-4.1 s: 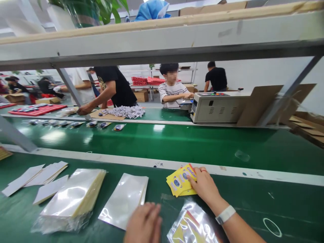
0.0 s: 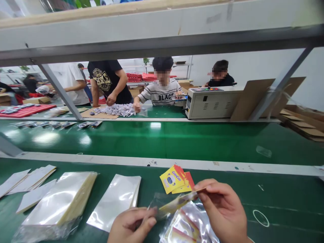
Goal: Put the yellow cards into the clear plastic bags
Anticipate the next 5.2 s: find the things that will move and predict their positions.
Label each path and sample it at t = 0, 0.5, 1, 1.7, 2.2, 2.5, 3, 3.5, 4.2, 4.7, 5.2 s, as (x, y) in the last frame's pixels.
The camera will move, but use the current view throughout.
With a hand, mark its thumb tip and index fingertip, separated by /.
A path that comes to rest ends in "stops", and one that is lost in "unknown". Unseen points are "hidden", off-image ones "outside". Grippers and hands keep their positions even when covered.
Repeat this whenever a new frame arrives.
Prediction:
stack of clear plastic bags: (116, 204) (116, 204) (116, 204) (116, 204) (116, 204) (116, 204) (116, 204) (116, 204) (116, 204) (109, 208) (102, 210)
yellow ColaCao card: (178, 202) (176, 206) (160, 234) (171, 229) (171, 229) (171, 229) (171, 229) hidden hidden hidden hidden
yellow ColaCao card: (172, 180) (172, 180) (172, 180) (177, 177) (180, 172) (173, 201) (166, 203) (170, 234) (165, 231) (162, 241) (162, 241)
clear plastic bag: (167, 205) (171, 209) (160, 226) (171, 224) (171, 224) (171, 224) (171, 224) hidden hidden hidden hidden
clear plastic bag: hidden hidden (115, 201) (112, 203) (121, 197) (158, 207) (163, 207) (168, 226) (165, 222) (160, 240) (160, 240)
right hand: (203, 193)/(207, 192) (203, 198)/(204, 199) (176, 225)/(173, 224) (183, 171)/(186, 174) (194, 172)/(194, 170) (195, 193)/(196, 191) (192, 197)/(188, 197) outside/(159, 215) (176, 204)/(178, 199) (130, 179)/(132, 177) (127, 212)/(135, 210)

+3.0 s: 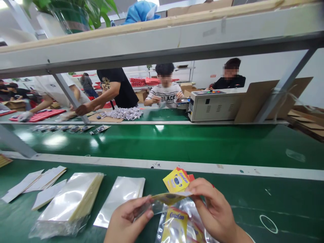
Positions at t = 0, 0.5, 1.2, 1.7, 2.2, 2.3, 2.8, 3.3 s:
stack of clear plastic bags: (122, 199) (122, 199) (122, 199) (116, 205) (109, 208) (112, 205) (112, 206) (118, 204)
yellow ColaCao card: (170, 198) (174, 228) (169, 228) (167, 236) stops
clear plastic bag: (167, 202) (171, 221) (169, 219) (164, 235) stops
left hand: (154, 211)/(152, 199) (156, 213)/(157, 204) (129, 195)/(126, 185) (130, 220)/(128, 200) (100, 235)/(117, 208) (110, 231)/(118, 207) (96, 207)/(90, 205) unknown
right hand: (195, 196)/(190, 195) outside/(164, 212) (179, 204)/(182, 199) (135, 179)/(137, 178) (133, 210)/(140, 210) (144, 208)/(147, 199) (137, 191)/(136, 194) (157, 185)/(158, 180)

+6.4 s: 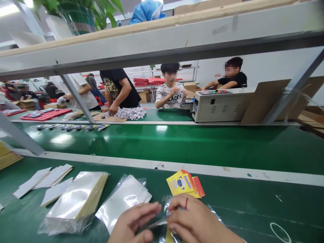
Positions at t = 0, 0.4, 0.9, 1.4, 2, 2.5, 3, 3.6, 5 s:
yellow ColaCao card: (163, 222) (180, 224) (180, 224) (180, 224) (180, 224) hidden hidden hidden hidden
yellow ColaCao card: (180, 182) (180, 182) (192, 177) (177, 185) (176, 190) (167, 201) (158, 219) (177, 218) hidden
yellow ColaCao card: hidden hidden (176, 181) (176, 181) (176, 181) (176, 181) (176, 181) (180, 181) (152, 206)
clear plastic bag: (160, 219) (180, 220) (180, 220) (180, 220) (180, 220) (180, 220) hidden hidden hidden
clear plastic bag: hidden (125, 204) (126, 202) (128, 196) (150, 208) (162, 204) (160, 215) (176, 222) hidden
clear plastic bag: hidden hidden hidden hidden hidden hidden hidden (122, 204) (155, 206)
right hand: (172, 226)/(169, 224) (183, 183)/(189, 180) (199, 176)/(201, 177) (190, 182)/(190, 181) (193, 189)/(193, 186) (195, 199)/(184, 201) (173, 213)/(171, 214) (184, 181)/(188, 179) (170, 227)/(164, 206)

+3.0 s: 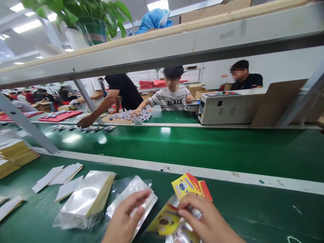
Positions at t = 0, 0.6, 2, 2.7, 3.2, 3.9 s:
yellow ColaCao card: (165, 221) (183, 223) hidden hidden hidden hidden
yellow ColaCao card: (184, 186) (186, 185) (160, 208) (182, 220) stops
yellow ColaCao card: hidden hidden (184, 184) (186, 187) (194, 173) (180, 202)
clear plastic bag: (166, 217) (182, 226) hidden hidden hidden hidden
clear plastic bag: hidden (130, 203) (162, 208) (181, 219) stops
clear plastic bag: hidden hidden hidden (131, 206) (143, 204) (167, 202)
left hand: (143, 203)/(145, 194) (119, 190)/(117, 192) (162, 212)/(165, 203) (130, 185)/(129, 188) (141, 193)/(143, 193) (160, 212)/(160, 201)
right hand: (180, 216)/(178, 218) (191, 185)/(195, 182) (178, 230)/(171, 208) (191, 183)/(194, 183) (207, 176)/(208, 173) (205, 199)/(201, 196)

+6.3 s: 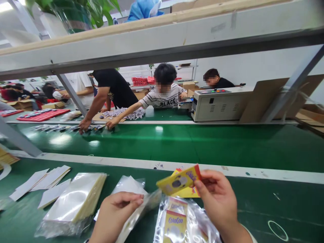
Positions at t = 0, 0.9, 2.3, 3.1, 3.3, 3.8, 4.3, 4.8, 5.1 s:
yellow ColaCao card: (179, 180) (154, 211) (172, 240) (172, 240) (172, 240) hidden hidden hidden hidden
yellow ColaCao card: hidden (178, 182) (177, 171) (168, 197) (164, 198) (159, 227) (177, 229) stops
yellow ColaCao card: hidden hidden (177, 185) (177, 185) (177, 185) (177, 185) (181, 181) (182, 180) (183, 180)
clear plastic bag: (140, 213) (156, 205) (172, 233) (172, 233) (172, 233) hidden hidden hidden hidden
clear plastic bag: hidden hidden (125, 204) (157, 203) (159, 202) (160, 220) (176, 223) stops
left hand: (141, 199)/(140, 199) (138, 195)/(140, 188) (107, 189)/(107, 177) (143, 214)/(145, 202) (143, 215)/(145, 203) (128, 200)/(131, 188) (119, 186)/(117, 181) (118, 187)/(115, 181) (127, 187)/(121, 185)
right hand: (198, 179)/(198, 175) (170, 207)/(170, 207) (189, 173)/(189, 172) (187, 192)/(186, 190) (187, 197)/(181, 197) (166, 206)/(167, 208) (182, 180)/(185, 170) (189, 177)/(186, 169) (189, 172)/(188, 172)

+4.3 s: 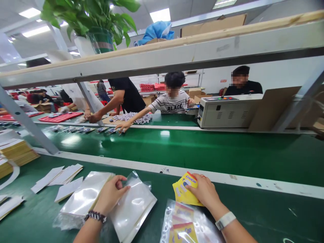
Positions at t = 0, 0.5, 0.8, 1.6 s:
yellow ColaCao card: (187, 185) (189, 184) (190, 183) (176, 216)
clear plastic bag: (131, 205) (128, 202) (133, 200) (172, 210)
left hand: (129, 185)/(127, 181) (128, 185)/(125, 179) (137, 186)/(131, 184) (159, 193)/(163, 186)
right hand: (189, 185)/(191, 176) (195, 182)/(192, 175) (195, 177)/(195, 178) (181, 200)/(179, 202)

